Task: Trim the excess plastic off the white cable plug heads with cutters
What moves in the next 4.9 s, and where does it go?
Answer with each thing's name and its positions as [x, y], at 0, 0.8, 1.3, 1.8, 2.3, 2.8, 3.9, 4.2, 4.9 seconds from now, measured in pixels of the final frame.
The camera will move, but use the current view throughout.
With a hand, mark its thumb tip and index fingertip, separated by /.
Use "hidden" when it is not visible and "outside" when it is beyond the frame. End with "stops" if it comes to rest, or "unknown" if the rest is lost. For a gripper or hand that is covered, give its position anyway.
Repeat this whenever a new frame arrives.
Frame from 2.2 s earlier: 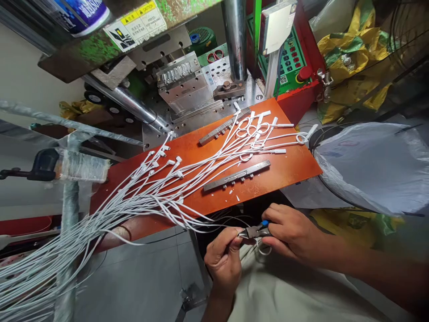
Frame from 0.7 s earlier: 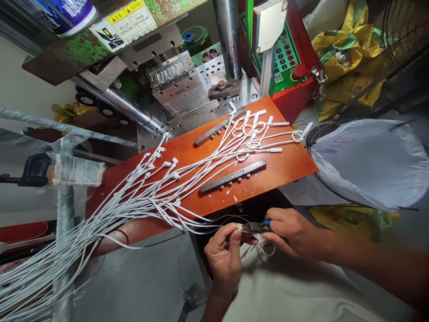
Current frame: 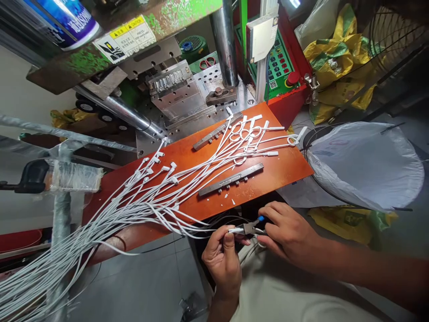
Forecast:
right hand: [260, 234]/[268, 238] [261, 230]/[273, 240] [260, 229]/[274, 234] [259, 232]/[272, 239] [264, 232]/[274, 240] [261, 234]/[276, 240] [256, 233]/[270, 239] [257, 234]/[270, 241] [255, 231]/[267, 238]

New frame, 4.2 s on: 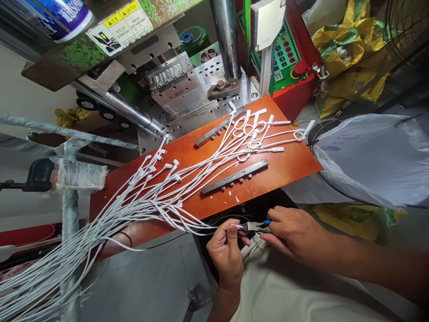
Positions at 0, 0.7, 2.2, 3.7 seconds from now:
blue-handled cutters: [257, 226] [255, 223] [253, 229] [262, 219]
left hand: [232, 223]/[238, 223] [236, 225]/[238, 224] [235, 233]/[238, 227] [229, 225]/[238, 225]

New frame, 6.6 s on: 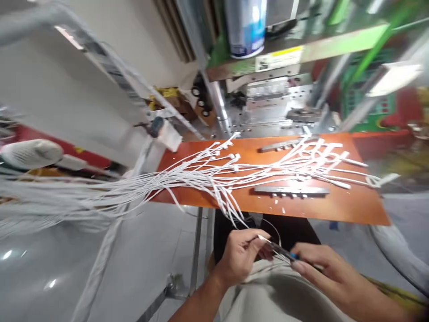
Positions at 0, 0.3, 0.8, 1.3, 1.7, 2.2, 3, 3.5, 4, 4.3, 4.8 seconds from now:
blue-handled cutters: [284, 253] [285, 240] [287, 242] [285, 242] [299, 247] [293, 240] [302, 245] [299, 242] [298, 241] [297, 239] [306, 245]
white cable with plug head: [262, 239] [259, 230] [269, 234] [272, 237] [270, 237] [274, 235] [279, 229] [279, 227] [279, 227] [280, 228] [284, 228]
left hand: [265, 236]/[274, 243] [259, 232]/[260, 224] [270, 240]/[268, 225] [270, 242]/[274, 228] [269, 238]/[270, 232] [278, 235]/[278, 233] [279, 226]/[290, 240] [280, 224]/[288, 237] [281, 223]/[283, 240] [281, 227]/[284, 241] [284, 225]/[283, 243]
right hand: [294, 263]/[308, 283] [293, 252]/[297, 263] [296, 251]/[300, 264] [291, 249]/[301, 261] [309, 257]/[318, 271] [302, 250]/[312, 262] [314, 260]/[320, 274] [308, 251]/[316, 265] [308, 251]/[315, 266] [304, 248]/[313, 261] [312, 254]/[331, 285]

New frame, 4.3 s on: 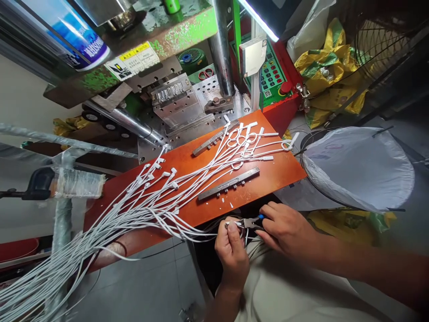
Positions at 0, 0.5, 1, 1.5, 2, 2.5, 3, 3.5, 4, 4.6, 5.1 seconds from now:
blue-handled cutters: [252, 223] [254, 229] [255, 227] [252, 224] [251, 222] [252, 221] [256, 225] [258, 223] [293, 199] [255, 206] [261, 223]
white cable with plug head: [232, 224] [233, 222] [231, 220] [231, 222] [230, 220] [231, 218] [232, 218] [237, 219] [221, 233] [247, 231] [241, 232]
left hand: [230, 223]/[241, 233] [231, 221]/[238, 236] [229, 218]/[236, 233] [228, 222]/[238, 231] [227, 220]/[238, 228] [228, 218]/[237, 228] [232, 212]/[239, 230] [237, 216]/[237, 244] [213, 233]/[221, 249] [245, 238]/[249, 236] [235, 241]/[242, 236]
right hand: [259, 228]/[268, 234] [256, 237]/[281, 251] [257, 234]/[272, 251] [257, 233]/[264, 240] [256, 231]/[264, 237] [258, 227]/[270, 236] [258, 229]/[283, 238] [266, 232]/[280, 238] [299, 198]/[312, 206] [246, 219]/[251, 226] [269, 234]/[284, 236]

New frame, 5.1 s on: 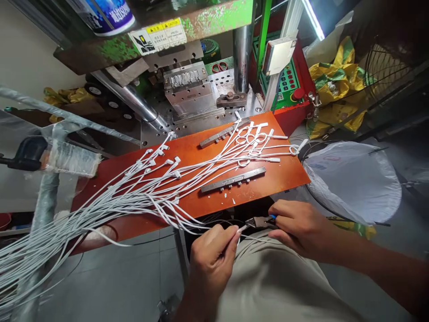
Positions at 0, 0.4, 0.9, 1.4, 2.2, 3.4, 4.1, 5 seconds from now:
blue-handled cutters: [263, 222] [266, 229] [266, 219] [266, 230] [265, 213] [270, 204] [343, 167] [305, 184]
white cable with plug head: [241, 229] [244, 236] [246, 235] [246, 237] [247, 237] [264, 225] [296, 222] [258, 220]
left hand: [234, 237]/[242, 232] [236, 240]/[244, 242] [236, 240]/[244, 240] [237, 241]/[248, 241] [240, 240]/[249, 241] [247, 248]/[260, 240] [277, 256]/[283, 242] [239, 194]/[232, 198]
right hand: [271, 233]/[283, 238] [269, 236]/[290, 239] [271, 230]/[287, 233] [270, 239]/[290, 239] [269, 228]/[281, 230] [264, 228]/[264, 230] [341, 186]/[322, 193] [303, 211]/[281, 214]

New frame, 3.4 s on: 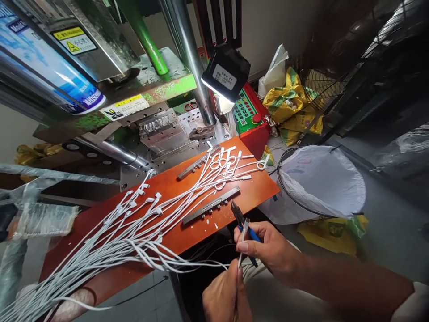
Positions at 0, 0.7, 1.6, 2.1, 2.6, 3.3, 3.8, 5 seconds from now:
blue-handled cutters: [243, 222] [289, 177] [267, 197] [222, 228] [218, 245] [221, 255] stops
white cable with plug head: [243, 243] [271, 233] [236, 240] [217, 244] [218, 261] [205, 260] stops
left hand: [234, 273]/[243, 260] [264, 274]/[268, 257] [208, 220]/[205, 225] [204, 269]/[213, 266] [212, 248]/[214, 245] [199, 260]/[201, 263] [200, 261]/[203, 262] [203, 261]/[206, 265]
right hand: [236, 247]/[243, 249] [290, 194]/[282, 201] [267, 222]/[256, 229] [218, 275]/[227, 267] [215, 281]/[228, 277] [230, 266]/[236, 274] [227, 262]/[231, 266] [227, 263]/[234, 265]

